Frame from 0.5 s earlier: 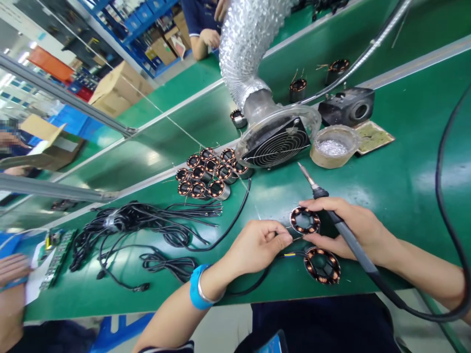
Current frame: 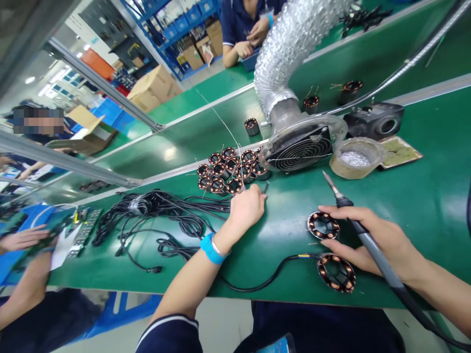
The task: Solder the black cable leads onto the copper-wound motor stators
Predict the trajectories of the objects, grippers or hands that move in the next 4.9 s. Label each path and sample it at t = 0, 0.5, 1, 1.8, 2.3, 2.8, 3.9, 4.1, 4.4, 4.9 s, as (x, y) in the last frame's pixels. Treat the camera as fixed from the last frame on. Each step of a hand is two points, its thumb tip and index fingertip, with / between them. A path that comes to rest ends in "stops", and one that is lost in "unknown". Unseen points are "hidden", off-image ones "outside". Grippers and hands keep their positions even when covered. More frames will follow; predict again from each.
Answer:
soldering iron: (364, 238) (392, 252) (367, 249) (339, 248) (348, 234) (344, 236) (401, 258) (398, 257) (397, 256) (381, 274)
copper-wound motor stator: (324, 226) (323, 225) (325, 231) (315, 229) (310, 228) (310, 228) (317, 225) stops
thin solder wire: (224, 126) (228, 140) (228, 136) (229, 129) (217, 140) (219, 143) (225, 145) stops
left hand: (263, 197)/(259, 196) (299, 215)/(306, 223) (302, 230)/(305, 233) (301, 223)/(296, 234) (300, 220)/(292, 230) (301, 226)/(292, 233) (297, 220)/(293, 225) stops
right hand: (326, 234)/(330, 214) (331, 233)/(341, 220) (312, 227)/(321, 219) (308, 220)/(295, 219) (310, 219)/(301, 209) (311, 223)/(304, 210) (358, 240)/(350, 229) (354, 239)/(344, 229) (350, 241)/(343, 227) (340, 252)/(325, 236)

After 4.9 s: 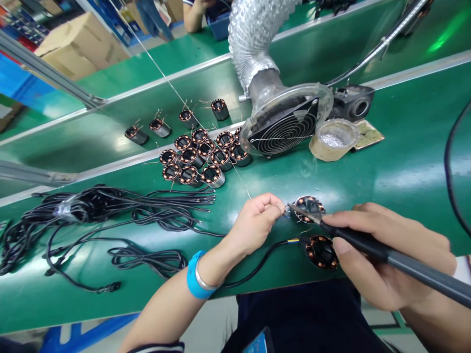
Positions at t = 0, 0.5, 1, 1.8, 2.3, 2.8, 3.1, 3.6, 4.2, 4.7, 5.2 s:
soldering iron: (383, 253) (391, 256) (386, 249) (336, 233) (341, 220) (420, 250) (414, 249) (406, 263) (423, 272) (368, 244) (346, 253)
copper-wound motor stator: (309, 210) (309, 210) (309, 210) (297, 214) (306, 210) (313, 211) (313, 211) (313, 211) (313, 211) (309, 210) (310, 210)
thin solder wire: (193, 116) (194, 116) (194, 116) (187, 116) (188, 124) (190, 120) (190, 121) (191, 122) (191, 120) (190, 122) (206, 107)
left hand: (286, 205)/(282, 213) (287, 206)/(282, 213) (287, 206)/(281, 215) (296, 209)/(284, 223) (291, 211)/(283, 218) (287, 213)/(285, 222) (287, 212)/(284, 222) (288, 212)/(286, 222) (289, 213)/(286, 223) (295, 208)/(285, 224) (295, 213)/(286, 231)
right hand: (335, 235)/(323, 221) (346, 239)/(334, 225) (339, 228)/(330, 206) (300, 213)/(292, 207) (304, 205)/(300, 194) (360, 231)/(351, 209) (357, 229)/(348, 222) (352, 242)/(341, 231) (371, 249)/(355, 237) (319, 216)/(310, 206) (315, 225)/(299, 221)

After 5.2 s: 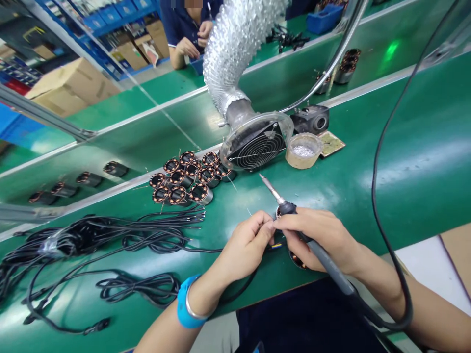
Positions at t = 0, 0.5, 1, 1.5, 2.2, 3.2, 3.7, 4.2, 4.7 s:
soldering iron: (316, 249) (317, 243) (326, 234) (323, 229) (365, 236) (374, 264) (374, 210) (351, 213) (316, 225)
thin solder wire: (188, 137) (184, 136) (180, 142) (177, 145) (179, 149) (180, 148) (179, 148) (179, 149) (177, 145)
left hand: (275, 220)/(271, 238) (276, 222)/(274, 234) (279, 223)/(274, 236) (276, 221)/(275, 232) (273, 220)/(272, 234) (274, 220)/(272, 236) (274, 219)/(272, 236) (274, 218)/(273, 236) (277, 220)/(269, 225)
right hand: (292, 228)/(275, 226) (287, 223)/(278, 222) (290, 229)/(288, 214) (287, 220)/(287, 204) (329, 227)/(318, 222) (334, 249)/(319, 239) (336, 207)/(330, 189) (318, 196)/(312, 184) (290, 215)/(284, 213)

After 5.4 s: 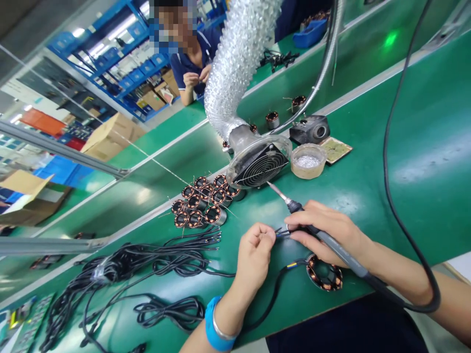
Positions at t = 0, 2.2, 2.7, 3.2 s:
soldering iron: (327, 240) hidden hidden (172, 136)
copper-wound motor stator: (296, 226) hidden hidden (183, 147)
copper-wound motor stator: (325, 273) hidden hidden (179, 143)
coiled black cable: (169, 311) (173, 345) (106, 229) (46, 125)
thin solder wire: (184, 182) (183, 198) (127, 150) hidden
left hand: (277, 228)/(275, 240) outside unknown

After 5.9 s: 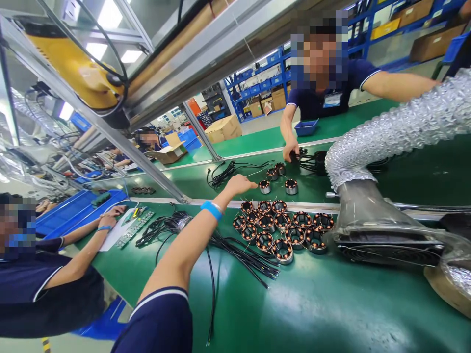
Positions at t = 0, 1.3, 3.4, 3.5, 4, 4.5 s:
bundle of black cables: (179, 223) (179, 223) (170, 244) (160, 243) (151, 352) outside
thin solder wire: hidden (309, 77) (255, 242) stops
copper-wound motor stator: (265, 186) (329, 291) (338, 288) stops
copper-wound motor stator: (291, 186) (311, 268) stops
left hand: (257, 188)/(250, 192) (317, 272)/(299, 273) (195, 258)/(188, 269) (143, 251)/(125, 271) unknown

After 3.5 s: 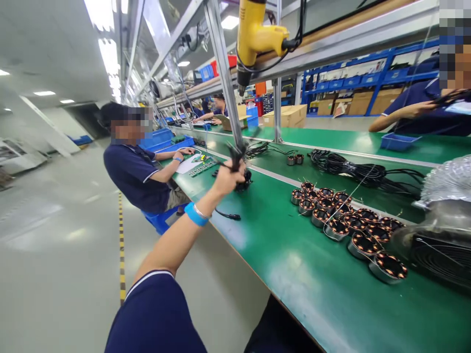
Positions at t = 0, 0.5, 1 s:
bundle of black cables: (239, 176) (235, 229) (251, 257)

